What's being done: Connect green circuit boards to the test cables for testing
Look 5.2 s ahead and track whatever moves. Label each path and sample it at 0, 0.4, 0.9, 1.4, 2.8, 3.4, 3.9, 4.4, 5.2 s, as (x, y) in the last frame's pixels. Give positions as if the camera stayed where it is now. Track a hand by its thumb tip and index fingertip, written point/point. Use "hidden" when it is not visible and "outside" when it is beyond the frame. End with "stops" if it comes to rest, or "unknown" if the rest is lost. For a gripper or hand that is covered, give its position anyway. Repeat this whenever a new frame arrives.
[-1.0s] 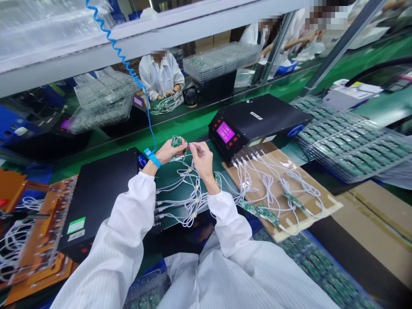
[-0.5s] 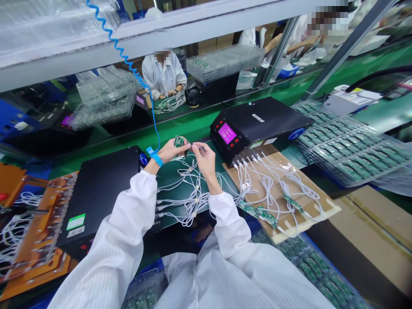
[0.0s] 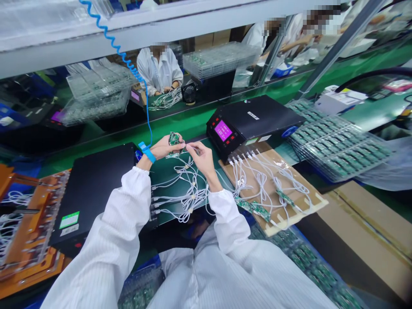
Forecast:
green circuit board: (175, 140) (171, 140) (159, 154) (171, 157) stops
green circuit board: hidden hidden (151, 136) (165, 143) (174, 148) (176, 149) (176, 152) (175, 154) (184, 179)
green circuit board: hidden hidden (150, 137) (163, 145) hidden hidden hidden hidden (176, 182)
white test cable: hidden hidden hidden (188, 174) (191, 167) (192, 167) (192, 168) (191, 166) (196, 180)
left hand: (187, 147)/(181, 142) (178, 143)/(173, 141) (151, 125)/(149, 126) (169, 136)/(166, 135) (180, 148)/(175, 146) (181, 150)/(175, 150) (180, 154)/(176, 154) (179, 154)/(173, 151) (188, 182)/(187, 177)
right hand: (189, 145)/(186, 146) (176, 150)/(176, 148) (166, 154)/(163, 153) (192, 170)/(188, 169) (189, 164)/(188, 166) (191, 161)/(191, 164) (190, 163)/(189, 165) (190, 163)/(187, 163) (198, 183)/(195, 181)

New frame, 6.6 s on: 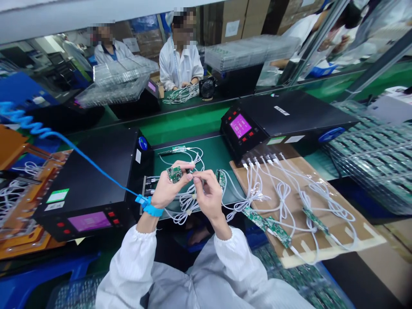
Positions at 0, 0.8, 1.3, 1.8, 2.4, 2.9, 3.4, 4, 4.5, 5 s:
green circuit board: (177, 173) (177, 168) (198, 155) (200, 150) (193, 158) stops
green circuit board: (173, 176) (174, 173) (186, 180) (181, 181) (173, 183) (155, 177) (157, 175) (155, 177) (156, 177) (156, 180)
white test cable: (194, 175) (193, 168) (200, 168) (201, 166) hidden hidden hidden hidden hidden hidden
white test cable: hidden hidden hidden hidden (184, 181) (181, 187) stops
left hand: (194, 174)/(195, 169) (192, 169)/(191, 166) (194, 180)/(189, 175) (195, 181)/(191, 171) (186, 181)/(182, 176) (134, 158)/(156, 168) (137, 161)/(159, 170) (138, 164)/(155, 173) (148, 165)/(156, 174) (145, 167)/(156, 182)
right hand: (196, 178)/(192, 177) (194, 167)/(192, 160) (198, 154)/(199, 152) (201, 151)/(203, 151) (183, 177)/(181, 173) (184, 185)/(184, 190) (183, 185)/(182, 193) (182, 187)/(182, 195) (182, 189)/(180, 192) (180, 189)/(178, 195)

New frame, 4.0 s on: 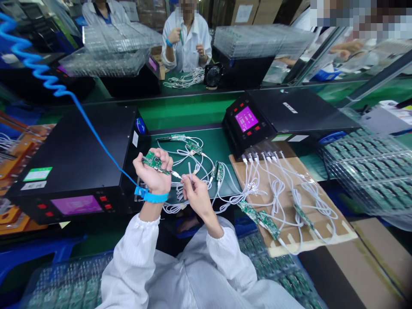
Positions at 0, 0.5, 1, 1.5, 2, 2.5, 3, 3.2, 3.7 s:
green circuit board: (155, 162) (156, 163) (156, 166) (156, 167) (165, 174) (168, 172) (171, 171) stops
white test cable: (180, 177) (180, 176) (179, 177) (173, 173) (169, 180) (172, 179) (175, 176) stops
left hand: (137, 146)/(156, 158) (147, 148)/(157, 160) (144, 151)/(156, 168) (151, 161)/(161, 173) (160, 166)/(171, 177) (164, 167)/(173, 176) (172, 167)/(175, 175) stops
right hand: (183, 176)/(181, 185) (182, 178)/(178, 181) (180, 178)/(177, 184) (185, 182)/(174, 171) (169, 183)/(168, 180) (172, 181)/(168, 178) (174, 178)/(169, 176) (174, 176)/(171, 171) (176, 175)/(171, 175)

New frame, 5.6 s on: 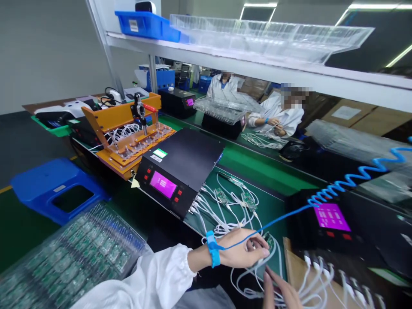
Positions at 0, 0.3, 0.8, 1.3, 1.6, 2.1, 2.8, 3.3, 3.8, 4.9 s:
green circuit board: (269, 244) (269, 245) (270, 248) (271, 246) (274, 252) (275, 232) (267, 233) (280, 239) (280, 239) (271, 242)
green circuit board: hidden hidden hidden hidden hidden (273, 226) (263, 229) (277, 235) (274, 226) (273, 227)
left hand: (270, 255)/(269, 251) (277, 257)/(273, 252) (269, 243)/(263, 236) (276, 235)/(272, 229) (289, 239)/(292, 244) (278, 212)/(280, 214) (277, 238)/(273, 233) (285, 242)/(288, 242) (283, 224)/(282, 225) (284, 235)/(281, 234)
right hand: (266, 277)/(267, 270) outside (274, 235)/(275, 236) (283, 234)/(280, 231) (290, 240)/(284, 241) (267, 244)/(265, 247) (278, 241)/(276, 238) (303, 252)/(294, 248) (276, 253)/(271, 248) (267, 252)/(267, 251)

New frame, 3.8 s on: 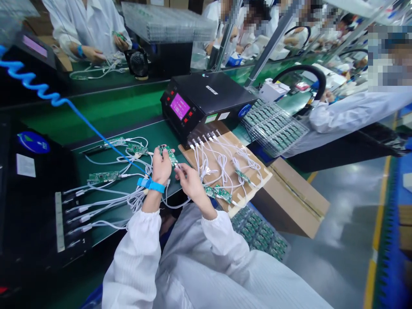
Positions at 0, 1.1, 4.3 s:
green circuit board: (171, 156) (168, 166) (168, 165)
green circuit board: (163, 152) (162, 154) (154, 161)
white test cable: hidden (177, 177) (182, 190)
left hand: (163, 146)/(165, 146) (168, 152)/(169, 153) (164, 153)/(164, 158)
right hand: (174, 169)/(171, 168) (172, 173)/(173, 172) (204, 150)/(200, 154)

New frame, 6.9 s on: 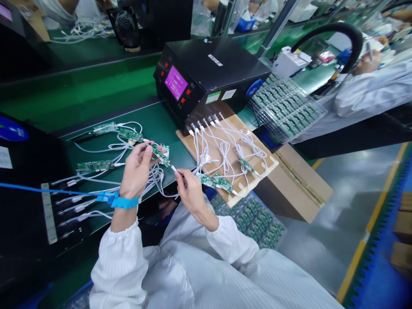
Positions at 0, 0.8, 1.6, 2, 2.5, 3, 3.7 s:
green circuit board: (159, 155) (162, 153) (161, 153) (162, 154) (163, 157) (166, 155) (178, 150)
left hand: (154, 144)/(154, 144) (156, 142)/(155, 143) (155, 142)/(155, 143) (159, 145)/(157, 143) (160, 144)/(159, 142) (167, 146)/(162, 139) (179, 148)/(175, 144)
right hand: (177, 174)/(172, 173) (177, 173)/(173, 172) (177, 173)/(173, 172) (178, 171)/(173, 170) (190, 200)/(176, 196) (184, 183)/(178, 180) (183, 148)/(181, 144)

